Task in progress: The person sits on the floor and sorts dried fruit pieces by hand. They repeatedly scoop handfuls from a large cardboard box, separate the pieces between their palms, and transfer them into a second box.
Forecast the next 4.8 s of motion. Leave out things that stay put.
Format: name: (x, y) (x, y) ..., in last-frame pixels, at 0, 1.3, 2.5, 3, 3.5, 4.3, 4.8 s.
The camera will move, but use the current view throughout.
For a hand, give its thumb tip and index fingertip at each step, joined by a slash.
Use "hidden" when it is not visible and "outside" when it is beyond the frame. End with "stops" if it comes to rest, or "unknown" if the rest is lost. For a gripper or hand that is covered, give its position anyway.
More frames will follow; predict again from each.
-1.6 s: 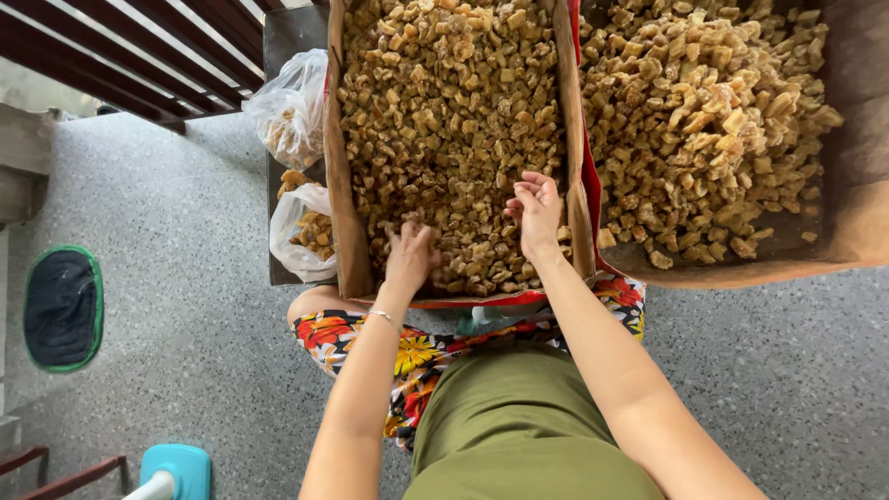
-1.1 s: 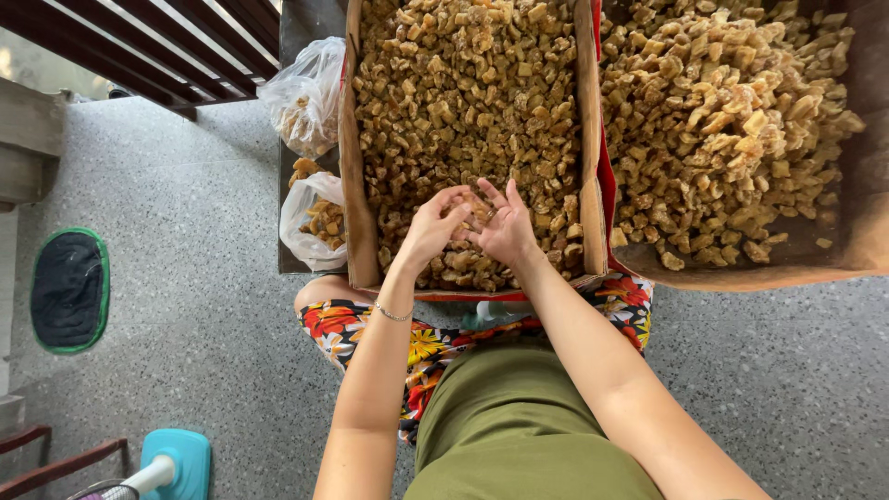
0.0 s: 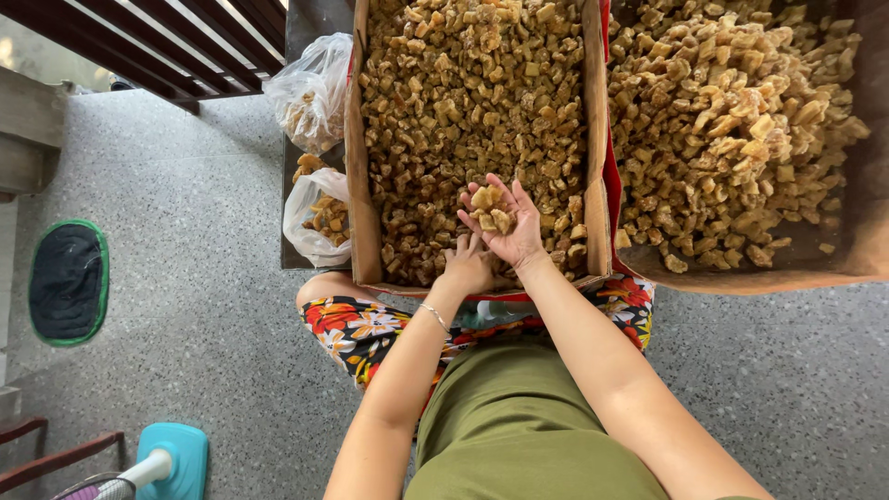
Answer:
left hand: (508, 281)/(494, 235) (471, 205)/(466, 170) (439, 241)/(434, 230) (483, 219)/(491, 196) (474, 207)/(486, 190) (408, 202)/(412, 183) (421, 199)/(432, 203)
right hand: (518, 182)/(490, 176) (513, 183)/(483, 177) (526, 180)/(491, 175) (526, 182)/(477, 180) (525, 182)/(476, 189) (516, 179)/(487, 175) (520, 180)/(488, 174)

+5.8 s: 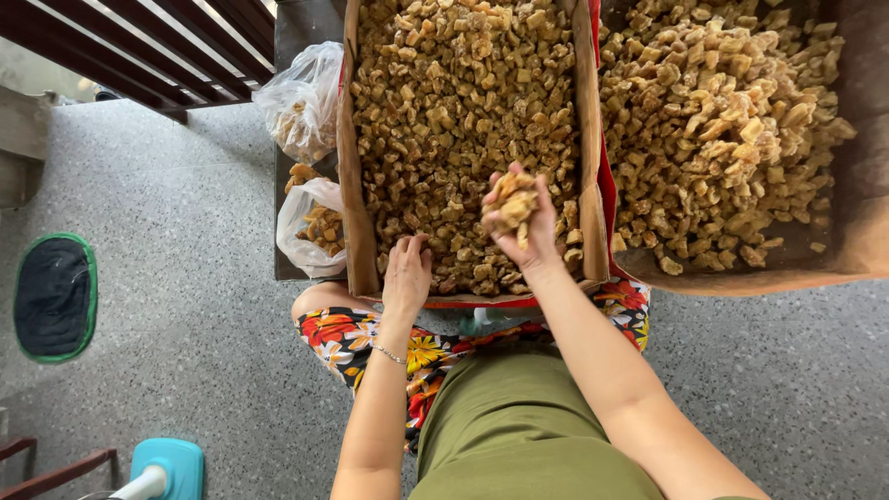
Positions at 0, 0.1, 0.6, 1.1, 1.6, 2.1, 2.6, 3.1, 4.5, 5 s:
handful of dried fruit pieces: (514, 203) (553, 176) (778, 65) hidden hidden hidden hidden hidden hidden hidden
handful of dried fruit pieces: hidden hidden hidden hidden hidden hidden (473, 230) (480, 225) (483, 220) (488, 214)
left hand: (427, 252)/(424, 236) (426, 249)/(423, 235) (423, 246)/(419, 228) (451, 221)/(416, 179) (457, 192)/(432, 152) (453, 257)/(453, 223) (466, 243)/(469, 195) (461, 219)/(464, 198) (467, 218)/(465, 200) (475, 211)/(474, 185)
right hand: (541, 173)/(513, 168) (588, 147)/(560, 139) outside/(888, 23) (547, 137)/(543, 143) (510, 192)/(502, 193) (508, 195)/(500, 196) (507, 186)/(468, 191) (512, 183)/(465, 192) (517, 186)/(475, 190) (513, 185)/(480, 183)

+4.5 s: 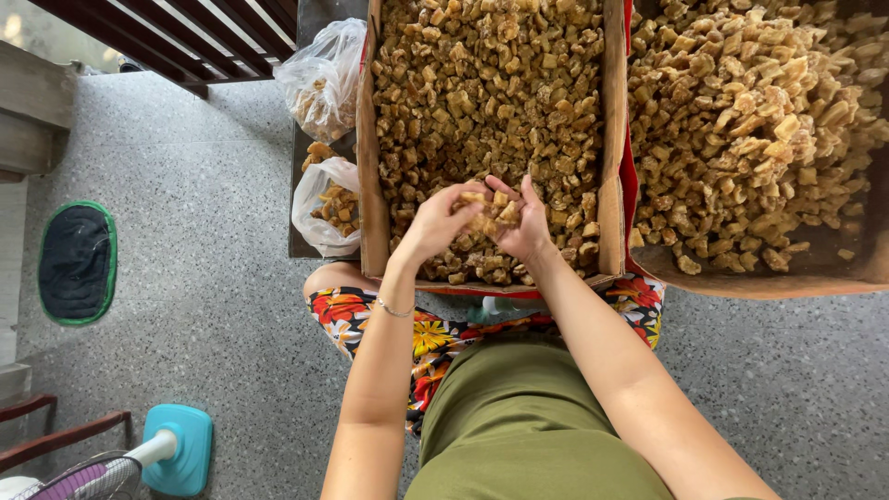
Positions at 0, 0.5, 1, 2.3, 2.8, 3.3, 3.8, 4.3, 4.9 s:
handful of dried fruit pieces: (495, 210) (499, 204) (505, 207) (503, 208) (517, 206) (502, 204) (501, 208) (501, 206) (518, 201)
left hand: (478, 206)/(477, 189) (486, 200)/(487, 173) (487, 207)/(505, 177) (451, 186)/(452, 179) (459, 232)/(461, 212) (446, 212)/(460, 199) (484, 185)/(488, 182) (470, 191)/(477, 170) (468, 232)/(477, 220)
right hand: (531, 177)/(488, 179) (526, 176)/(493, 173) (534, 174)/(492, 174) (526, 175)/(500, 174) (543, 178)/(521, 177) (542, 175)/(501, 168) (530, 174)/(492, 171) (537, 175)/(496, 169) (558, 176)/(521, 168)

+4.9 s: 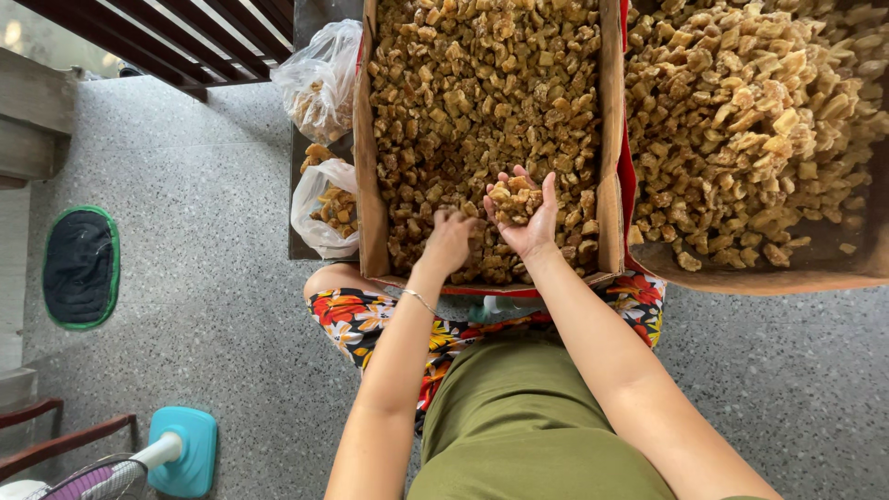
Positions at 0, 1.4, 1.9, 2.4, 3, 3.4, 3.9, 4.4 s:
handful of dried fruit pieces: (515, 200) (506, 200) (735, 79) hidden hidden hidden hidden hidden
left hand: (466, 231)/(475, 219) (442, 235)/(443, 218) (443, 233)/(444, 220) (443, 232)/(444, 220) (438, 203)/(418, 173) (456, 204)/(432, 177) (436, 203)/(431, 181) (459, 205)/(440, 185)
right hand: (555, 173)/(518, 167) (530, 171)/(512, 169) (804, 52)/(752, 54) outside/(801, 4) (546, 130)/(554, 109) (504, 137)/(536, 100) (493, 166)/(493, 149) (486, 183)/(509, 152)

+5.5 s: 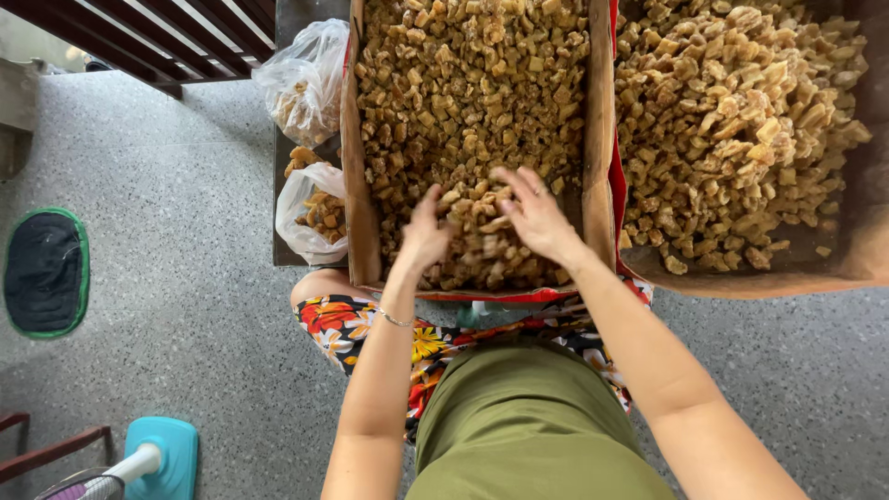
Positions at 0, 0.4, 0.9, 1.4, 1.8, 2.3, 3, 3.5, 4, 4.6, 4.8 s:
handful of dried fruit pieces: hidden hidden hidden (466, 206) (460, 217) (464, 224) (477, 227) (540, 204) (528, 207) (467, 217) (479, 214)
left hand: (450, 227)/(431, 190) (430, 271)/(422, 223) (443, 238)/(434, 208) (438, 203)/(435, 199) (448, 208)/(451, 204) (442, 215)/(456, 223) (470, 221)/(470, 212) (466, 183)/(469, 168) (482, 204)/(479, 179) (443, 205)/(463, 196) (444, 203)/(458, 196)
right hand: (509, 209)/(506, 173) (554, 271)/(527, 217) (485, 245)/(474, 220) (501, 199)/(494, 193) (475, 214)/(462, 211) (482, 212)/(472, 218) (486, 206)/(481, 213) (555, 179)/(536, 188) (539, 185)/(531, 182) (490, 196)/(472, 195) (512, 187)/(495, 197)

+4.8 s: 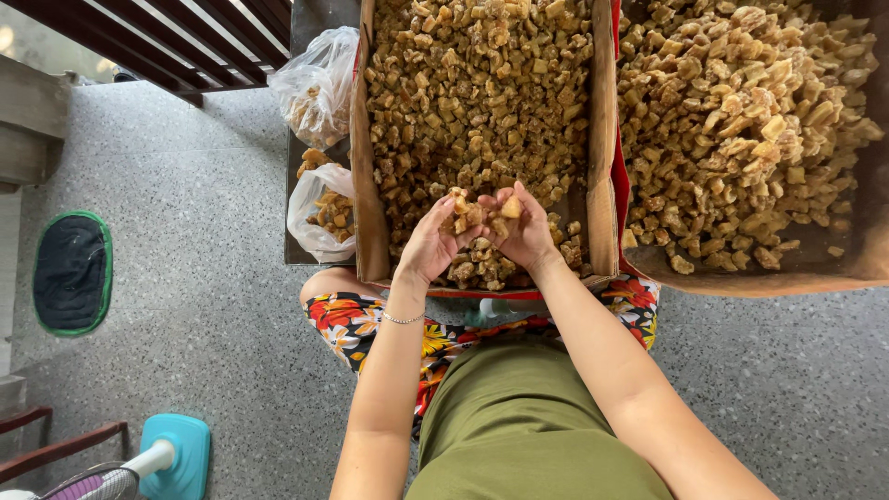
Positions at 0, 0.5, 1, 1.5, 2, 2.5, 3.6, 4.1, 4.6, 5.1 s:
handful of dried fruit pieces: (483, 212) (472, 216) (486, 215) (469, 215) (470, 215) (471, 219) (508, 204) (533, 200) (522, 204) (502, 209)
left hand: (449, 202)/(463, 195) (476, 212)/(467, 200) (488, 219)/(485, 206) (457, 208)/(462, 201) (468, 218)/(464, 197) (464, 219)/(469, 207) (506, 214)/(504, 184) (461, 216)/(461, 192) (445, 231)/(442, 213) (476, 196)/(483, 195)
right hand: (516, 186)/(499, 196) (488, 203)/(474, 199) (510, 189)/(490, 198) (489, 206)/(474, 203) (486, 207)/(475, 197) (488, 208)/(473, 203) (527, 182)/(493, 186) (547, 177)/(534, 171) (537, 177)/(521, 172) (524, 180)/(495, 180)

